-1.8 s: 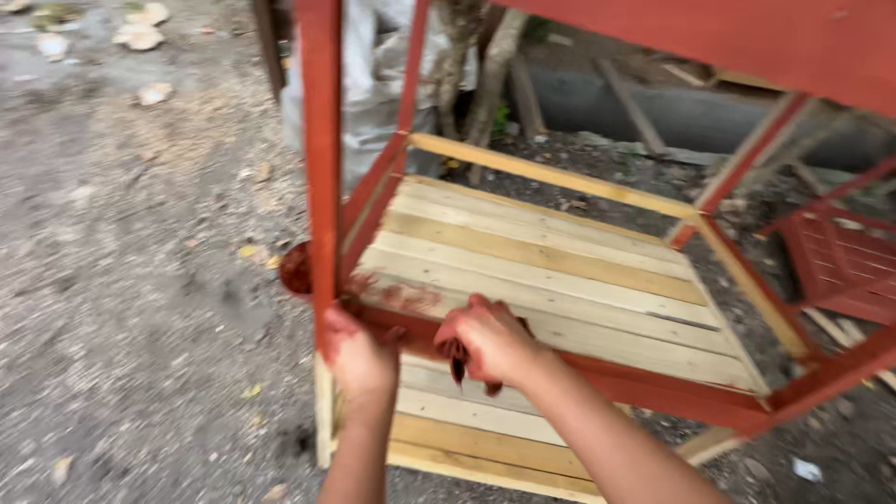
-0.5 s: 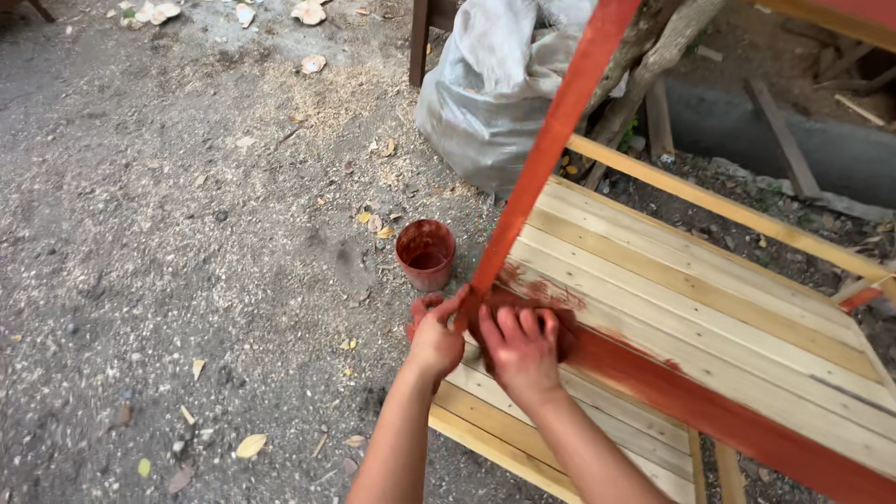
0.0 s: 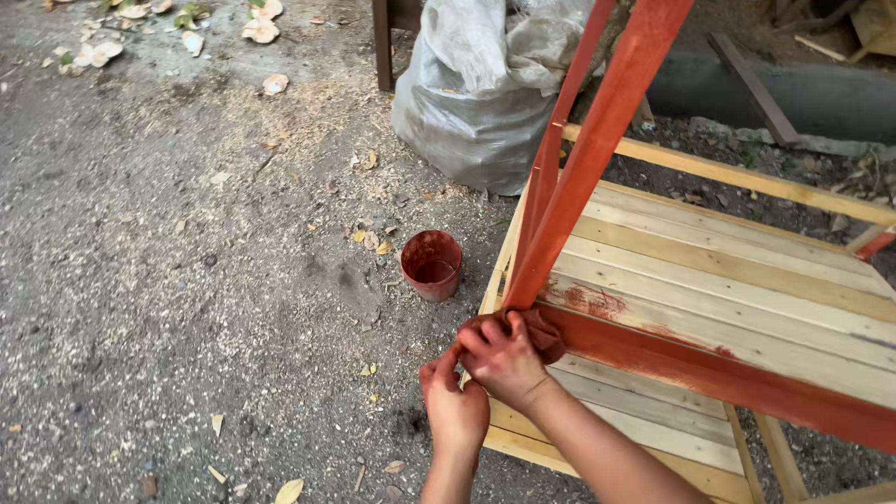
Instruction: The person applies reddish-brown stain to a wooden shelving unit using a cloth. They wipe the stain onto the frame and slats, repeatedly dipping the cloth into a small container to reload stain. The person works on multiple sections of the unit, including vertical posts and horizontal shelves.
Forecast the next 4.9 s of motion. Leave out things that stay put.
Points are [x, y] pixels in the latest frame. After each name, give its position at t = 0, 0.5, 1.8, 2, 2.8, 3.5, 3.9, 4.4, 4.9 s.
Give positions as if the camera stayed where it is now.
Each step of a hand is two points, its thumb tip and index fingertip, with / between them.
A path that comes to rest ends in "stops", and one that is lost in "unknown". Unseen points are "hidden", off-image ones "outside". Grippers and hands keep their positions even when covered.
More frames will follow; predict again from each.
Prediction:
stain-soaked reddish-brown cloth: [529, 333] [534, 335] [557, 327] [566, 332] outside outside outside outside outside
left hand: [463, 389]/[455, 345] [443, 378]/[435, 336] [510, 426]/[462, 406] [540, 405]/[500, 384] [768, 438]/[759, 389] [781, 452]/[763, 405] [842, 474]/[826, 424] [827, 493]/[789, 411] [696, 432]/[673, 391]
right hand: [479, 370]/[467, 354] [495, 370]/[478, 357] [507, 370]/[502, 362] [539, 385]/[538, 376] outside outside outside outside outside

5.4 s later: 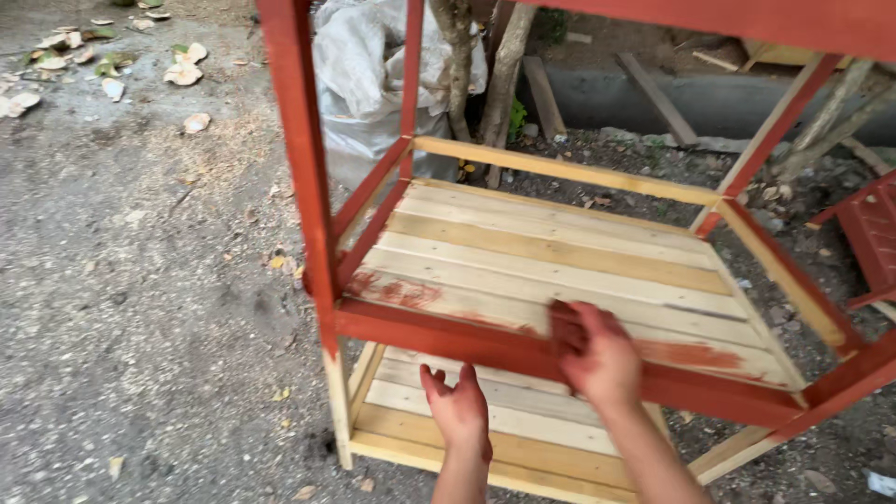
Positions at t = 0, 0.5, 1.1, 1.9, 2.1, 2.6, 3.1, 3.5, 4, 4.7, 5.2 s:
stain-soaked reddish-brown cloth: [567, 336] [477, 324] [466, 395] [445, 461] [485, 481] outside outside outside outside outside outside
left hand: [467, 361]/[422, 362] [415, 318]/[404, 334] [416, 392]/[410, 398] [404, 451]/[367, 465] [404, 484]/[369, 457] outside outside [613, 371]/[616, 315] outside outside outside
right hand: [573, 347]/[576, 307] [485, 330]/[483, 292] [476, 405]/[473, 363] [461, 464]/[451, 424] [493, 477]/[487, 442] outside unknown

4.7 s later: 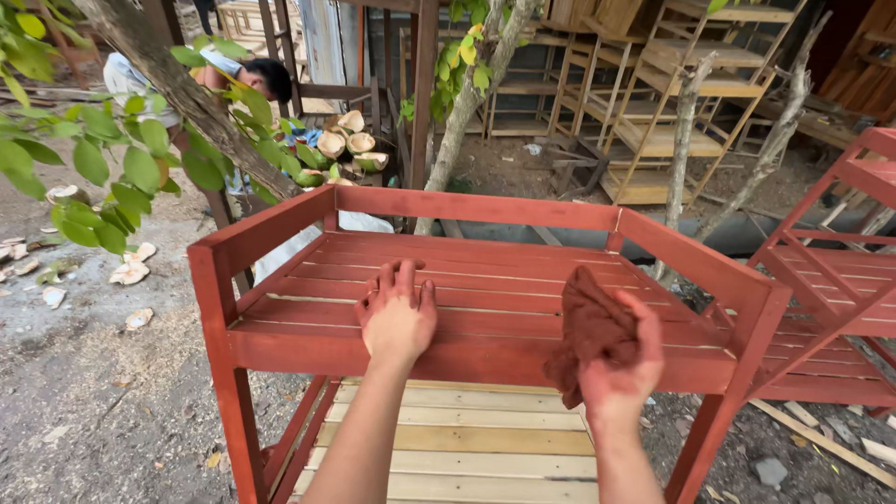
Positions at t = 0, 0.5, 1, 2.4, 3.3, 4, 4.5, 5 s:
stain-soaked reddish-brown cloth: [591, 330] [403, 330] [402, 498] outside outside outside outside outside
left hand: [430, 286]/[420, 266] [333, 319]/[327, 303] [302, 500]/[304, 474] outside outside outside outside outside/[351, 489]
right hand: [589, 333]/[611, 295] [404, 321]/[410, 291] [396, 471]/[406, 449] outside outside outside/[291, 499] outside/[323, 498] outside/[429, 503]

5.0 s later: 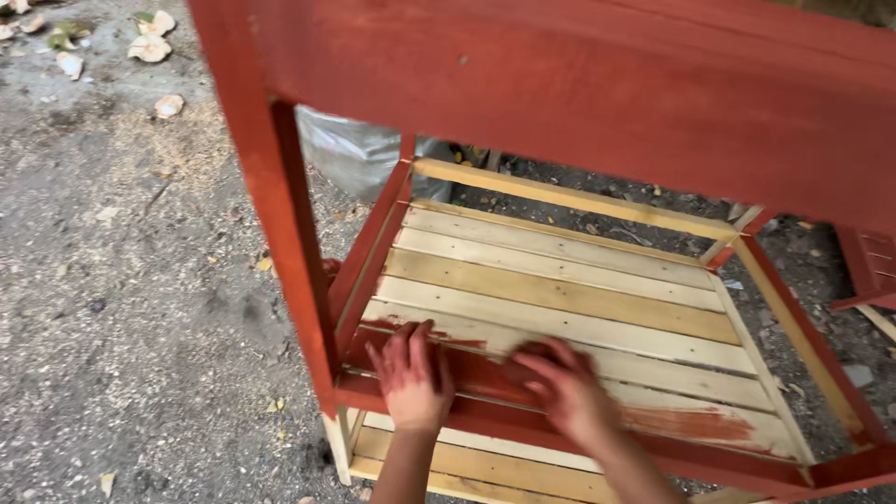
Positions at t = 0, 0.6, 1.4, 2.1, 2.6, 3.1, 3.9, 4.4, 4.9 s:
stain-soaked reddish-brown cloth: [535, 365] [442, 333] [543, 354] [563, 385] [472, 349] [661, 381] [667, 394] [579, 387] [543, 360]
left hand: [440, 354]/[428, 323] [430, 346]/[426, 313] [431, 355]/[431, 320] [438, 345]/[425, 321] [435, 339]/[423, 320] [552, 381]/[542, 354] [541, 372]/[537, 343] stops
right hand: [533, 381]/[517, 353] [456, 357]/[437, 333] [543, 362]/[515, 338] [551, 414]/[524, 389] [485, 371]/[464, 351] [661, 403]/[650, 372] [669, 418]/[636, 394] [583, 400]/[576, 375] [545, 391]/[532, 382]

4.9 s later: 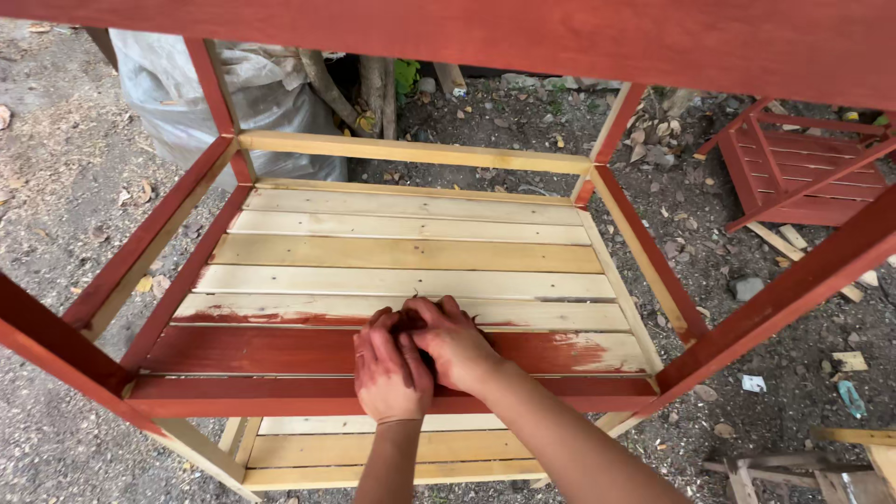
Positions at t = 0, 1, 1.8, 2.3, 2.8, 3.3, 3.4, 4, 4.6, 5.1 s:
stain-soaked reddish-brown cloth: [417, 326] [595, 322] [591, 320] [585, 323] [584, 289] [573, 279] [568, 271] [388, 305] [482, 284] [563, 313]
left hand: [405, 334]/[396, 313] [411, 354]/[401, 318] [405, 362]/[386, 325] [402, 367]/[381, 325] [512, 359]/[500, 330] [513, 370]/[503, 332] [509, 366]/[495, 337] [423, 354]/[398, 327] [433, 366]/[412, 342] [438, 363]/[419, 338]
right hand: [423, 358]/[407, 351] [571, 335]/[567, 305] [585, 343]/[576, 308] [588, 337]/[578, 306] [579, 301]/[577, 276] [570, 289]/[569, 263] [565, 277]/[562, 252] [393, 318]/[377, 302] [479, 301]/[480, 266] [547, 331]/[522, 306]

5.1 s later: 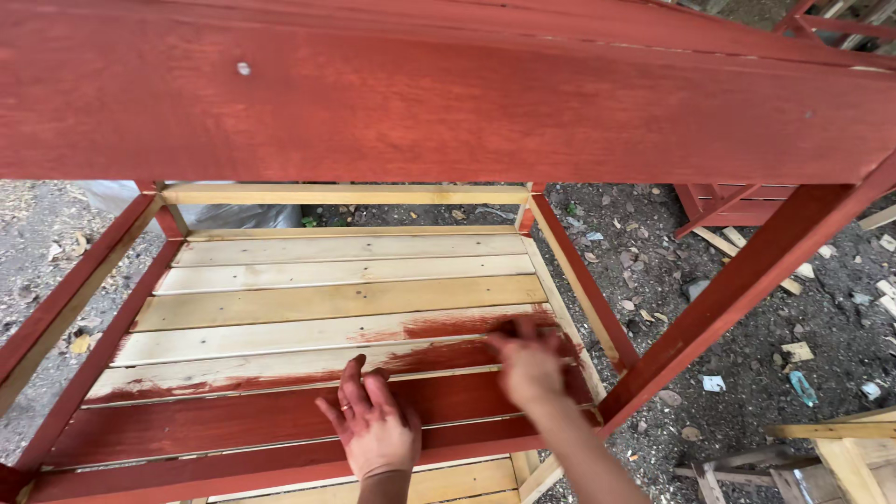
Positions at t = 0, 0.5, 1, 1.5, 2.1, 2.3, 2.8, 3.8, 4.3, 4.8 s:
stain-soaked reddish-brown cloth: [521, 337] [536, 335] [553, 335] [556, 326] [484, 338] [530, 333] [401, 343] [343, 350] [344, 358] [469, 336]
left hand: [398, 403]/[376, 379] [400, 408]/[379, 374] [405, 408]/[389, 368] [407, 407]/[391, 361] [397, 408]/[382, 365] [393, 405]/[374, 371] [404, 391]/[383, 352] [267, 399]/[243, 374] [274, 400]/[255, 373] [264, 397]/[246, 376]
right hand: [506, 357]/[480, 334] [531, 362]/[508, 340] [554, 346]/[540, 320] [553, 345]/[546, 313] [486, 352]/[472, 332] [514, 347]/[503, 320] [424, 360]/[398, 345] [342, 372]/[321, 363] [338, 376]/[316, 360] [471, 358]/[438, 339]

